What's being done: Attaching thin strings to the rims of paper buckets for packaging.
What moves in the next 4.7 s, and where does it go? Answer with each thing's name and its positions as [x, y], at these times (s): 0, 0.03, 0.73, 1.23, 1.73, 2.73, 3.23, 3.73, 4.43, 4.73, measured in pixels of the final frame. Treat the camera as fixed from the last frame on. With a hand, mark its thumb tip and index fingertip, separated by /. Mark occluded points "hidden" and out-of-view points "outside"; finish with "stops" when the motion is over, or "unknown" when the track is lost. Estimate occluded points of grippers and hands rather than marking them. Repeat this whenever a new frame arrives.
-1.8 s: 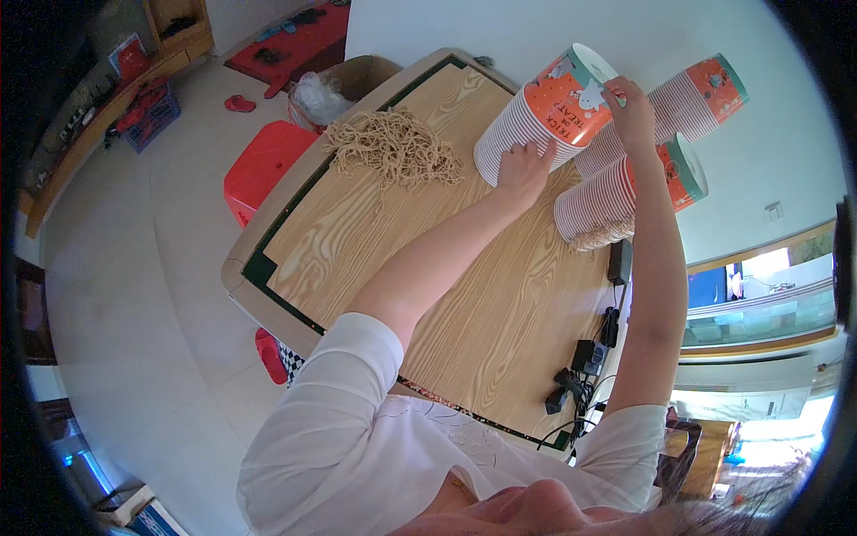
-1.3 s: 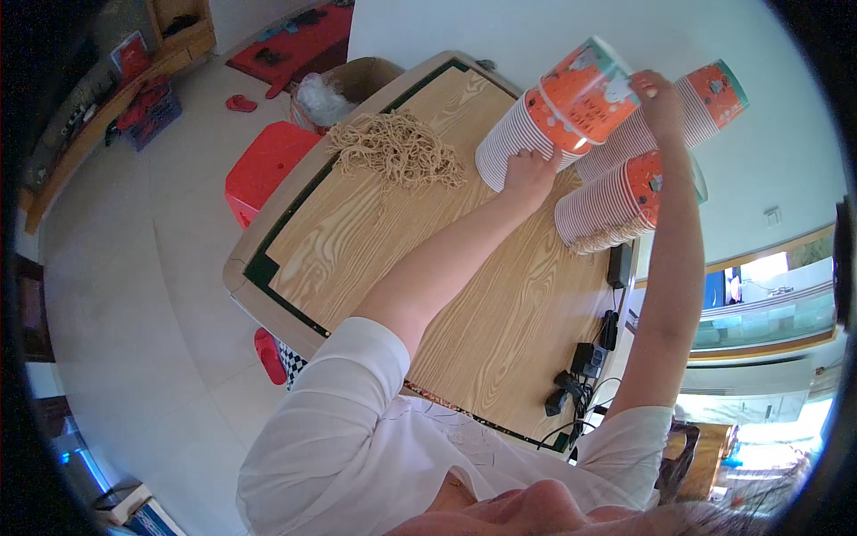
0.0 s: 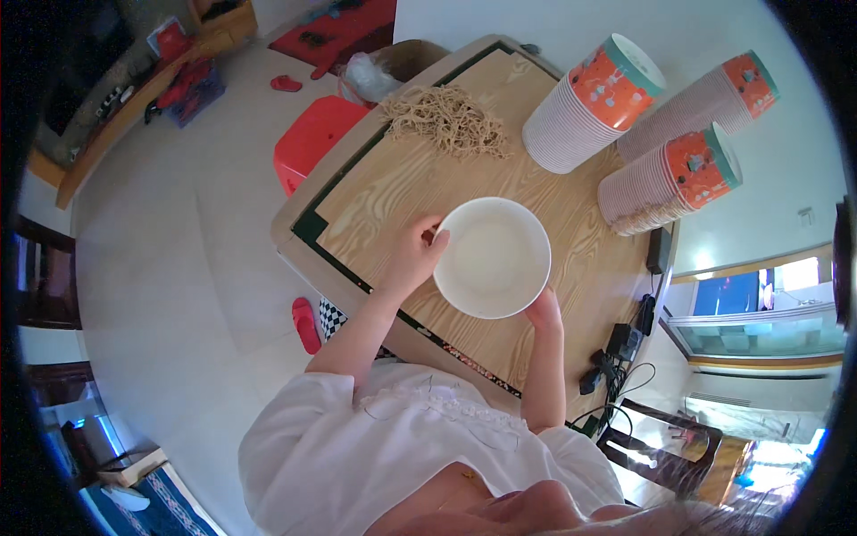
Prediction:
orange Halloween paper bucket with white inside: [491, 257] [495, 257] [511, 261] stops
thin tan string: hidden hidden hidden hidden [468, 18] [467, 279] [462, 264] [497, 292] [476, 295] [506, 277]
left hand: [458, 235]/[452, 221] [455, 233]/[450, 220] [449, 177]/[445, 175] [455, 139]/[448, 141] outside [447, 269]/[453, 261] [406, 239]/[407, 231] [500, 304]/[501, 279] [441, 293]/[442, 261] [507, 290]/[506, 265]
right hand: [534, 274]/[525, 264] [530, 272]/[525, 262] [558, 236]/[560, 233] [555, 238]/[557, 236] [557, 236]/[558, 235] [487, 291]/[485, 282] [526, 294]/[530, 289] [509, 297]/[511, 288] [486, 301]/[489, 286] [512, 288]/[518, 274]

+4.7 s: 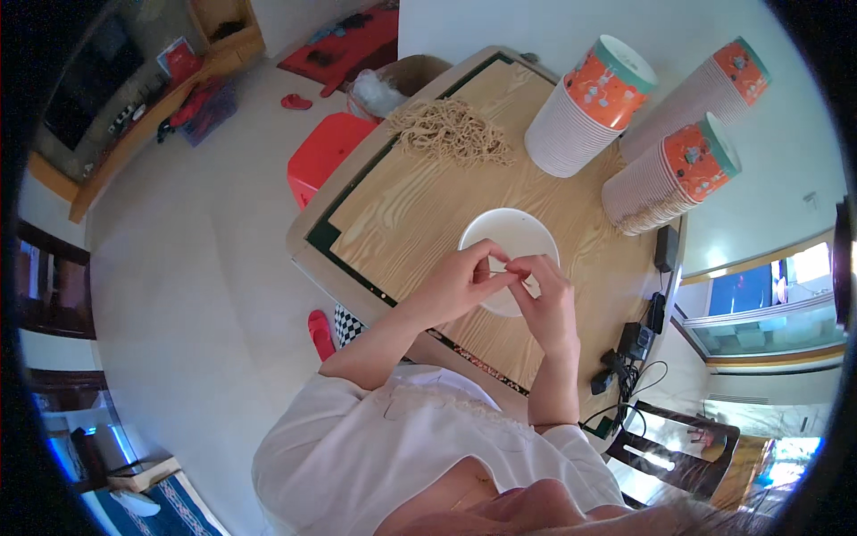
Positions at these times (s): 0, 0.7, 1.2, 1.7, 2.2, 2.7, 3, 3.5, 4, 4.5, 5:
orange Halloween paper bucket with white inside: [509, 252] [509, 252] [509, 270] [480, 273] [480, 279] [482, 279] [481, 280] [479, 279] [484, 275] [482, 286] [485, 309]
thin tan string: [503, 272] [508, 269] [536, 241] [516, 232] [513, 228] [517, 229] [519, 233] [515, 231] [520, 227] [504, 222] [522, 259]
left hand: [506, 284]/[504, 261] [493, 273]/[489, 271] [528, 247]/[528, 239] [504, 237]/[500, 235] [500, 241]/[497, 236] [505, 243]/[500, 235] [505, 246]/[502, 237] [503, 241]/[499, 239] [505, 238]/[501, 235] [488, 219]/[482, 214] [512, 267]/[506, 261]
right hand: [510, 282]/[514, 268] [519, 277]/[528, 267] [545, 245]/[547, 242] [528, 263]/[529, 241] [525, 262]/[525, 239] [527, 262]/[527, 240] [527, 262]/[527, 239] [530, 253]/[526, 239] [522, 232]/[516, 234] [543, 225]/[540, 225] [539, 251]/[536, 253]

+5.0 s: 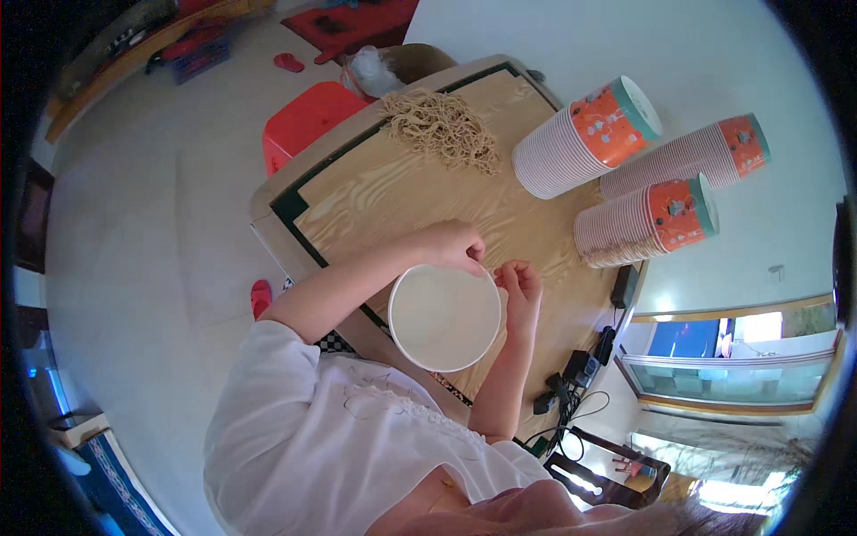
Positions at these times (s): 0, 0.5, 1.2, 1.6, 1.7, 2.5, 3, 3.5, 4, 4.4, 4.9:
orange Halloween paper bucket with white inside: [445, 315] [495, 273] [506, 279] stops
thin tan string: [490, 271] [523, 227] [525, 230] [523, 243] [523, 243] [516, 228] [509, 225] [515, 225] stops
left hand: [480, 278]/[474, 269] [511, 222]/[500, 218] [511, 230]/[522, 228] [514, 241]/[520, 242] [515, 240]/[520, 241] [512, 218]/[516, 213] [508, 207]/[501, 201] [520, 212]/[520, 217] [524, 227]/[521, 227] stops
right hand: [507, 266]/[504, 267] [534, 231]/[531, 232] [532, 216]/[532, 215] [535, 216]/[536, 225] [536, 215]/[536, 226] [536, 221]/[539, 223] [535, 224]/[536, 226] [529, 220]/[531, 215] [537, 218]/[539, 204] [531, 224]/[531, 212] [531, 222]/[533, 214]

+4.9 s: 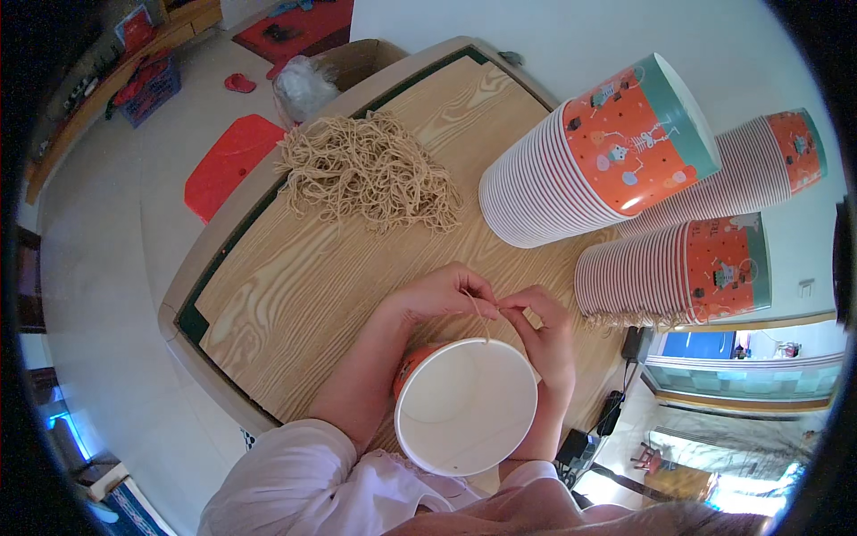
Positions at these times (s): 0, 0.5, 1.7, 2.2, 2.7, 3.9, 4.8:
thin tan string: [482, 319] [475, 325] [486, 326] [487, 328] [486, 325] [497, 328] [496, 320]
left hand: [491, 316]/[492, 315] [481, 312]/[465, 306] [477, 291]/[486, 279] [477, 324]/[481, 319] [475, 293]/[480, 293] [487, 335]/[502, 329] [487, 310]/[505, 306]
right hand: [503, 313]/[505, 302] [508, 308]/[514, 308] [507, 306]/[510, 305] [513, 306]/[514, 305] [506, 310]/[508, 309] [508, 307]/[508, 307] [512, 321]/[516, 317]

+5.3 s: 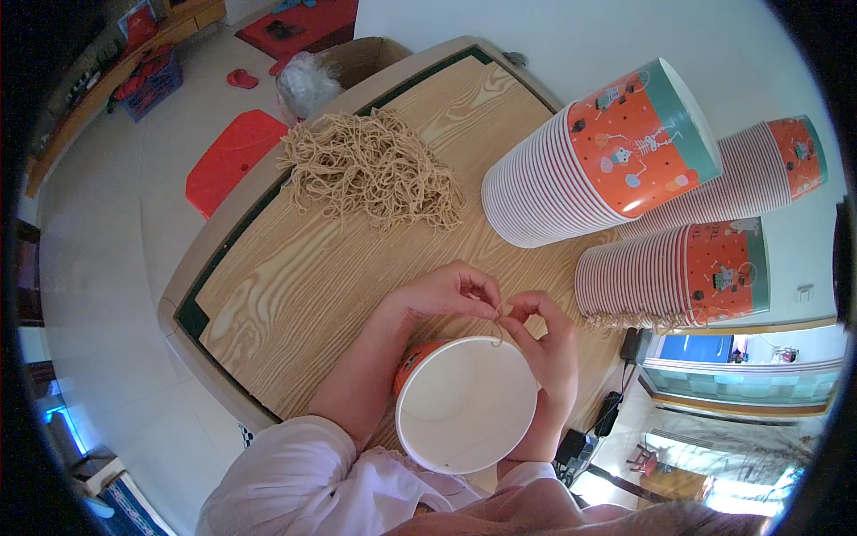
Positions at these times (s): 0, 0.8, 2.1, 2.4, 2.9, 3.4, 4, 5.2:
left hand: [492, 316]/[495, 314] [488, 293]/[490, 289] [489, 318]/[496, 312] [484, 312]/[495, 298] [484, 312]/[486, 306] [477, 291]/[480, 285] [490, 318]/[493, 306] [493, 304]/[498, 299]
right hand: [507, 319]/[513, 305] [511, 329]/[502, 313] [512, 325]/[498, 331] [515, 327]/[503, 330] [512, 323]/[511, 316] [507, 320]/[517, 306] [507, 319]/[508, 313] [510, 314]/[513, 312]

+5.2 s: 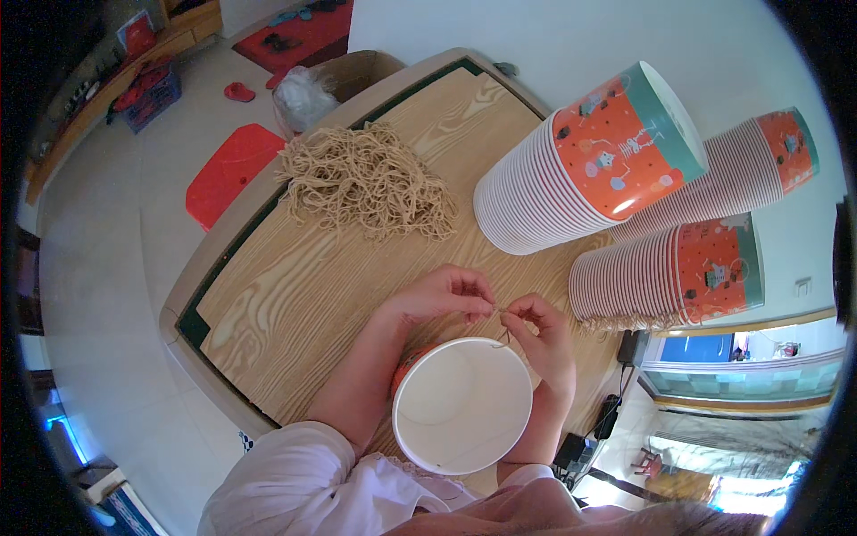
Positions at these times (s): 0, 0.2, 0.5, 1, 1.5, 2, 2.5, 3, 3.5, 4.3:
thin tan string: [502, 319] [501, 317] [503, 320] [502, 317] [499, 319] [499, 342] [497, 358] [489, 345] [502, 357] [499, 354]
left hand: [486, 310]/[491, 305] [480, 299]/[483, 296] [486, 301]/[491, 297] [486, 302]/[490, 297] [486, 298]/[490, 292] [483, 294]/[483, 292] [477, 308]/[490, 298] [482, 343]/[493, 335] [484, 332]/[491, 324] [486, 327]/[492, 321]
right hand: [503, 320]/[506, 317] [505, 320]/[508, 318] [505, 319]/[507, 318] [504, 305]/[506, 294] [492, 303]/[492, 290] [495, 339]/[493, 331] [496, 356]/[496, 348] unknown

